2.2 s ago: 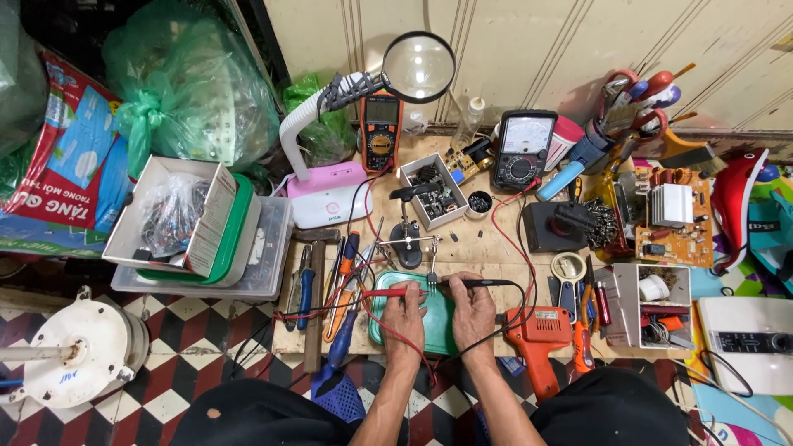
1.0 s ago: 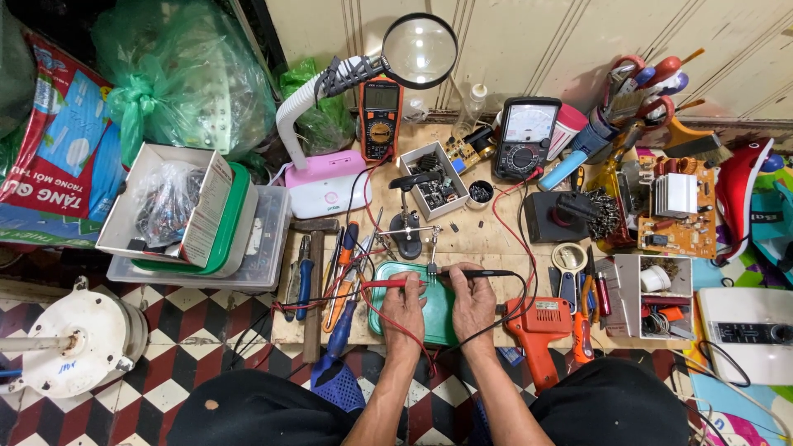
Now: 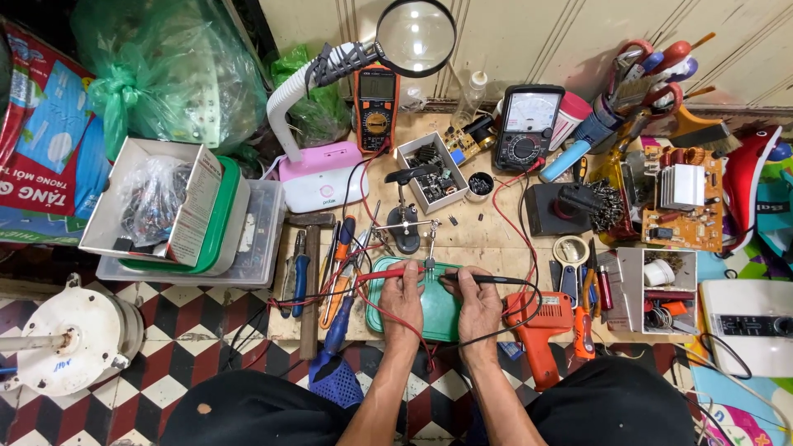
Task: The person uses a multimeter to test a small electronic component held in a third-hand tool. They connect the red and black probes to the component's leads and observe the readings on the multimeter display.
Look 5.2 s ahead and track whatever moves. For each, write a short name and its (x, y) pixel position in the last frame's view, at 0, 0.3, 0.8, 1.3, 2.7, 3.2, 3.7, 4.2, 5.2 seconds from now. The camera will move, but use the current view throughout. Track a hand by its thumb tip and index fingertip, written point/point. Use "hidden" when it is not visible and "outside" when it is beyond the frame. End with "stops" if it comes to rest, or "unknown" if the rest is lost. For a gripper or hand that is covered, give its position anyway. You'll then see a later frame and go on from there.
right hand: (464, 270)/(459, 269) (467, 273)/(461, 272) (461, 274)/(463, 271) (457, 274)/(461, 271) (446, 274)/(447, 273) (447, 274)/(449, 274) (452, 272)/(450, 272) stops

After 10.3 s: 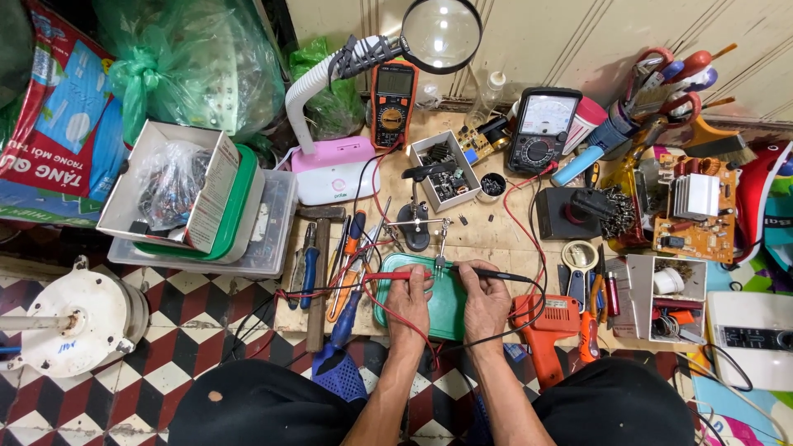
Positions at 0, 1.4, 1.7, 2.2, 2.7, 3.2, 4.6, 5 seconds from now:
right hand: (463, 263)/(468, 262) (465, 265)/(466, 265) (464, 265)/(464, 264) (464, 265)/(464, 266) (464, 265)/(464, 265) (464, 266)/(464, 266) (463, 270)/(460, 271) (474, 276)/(471, 277)

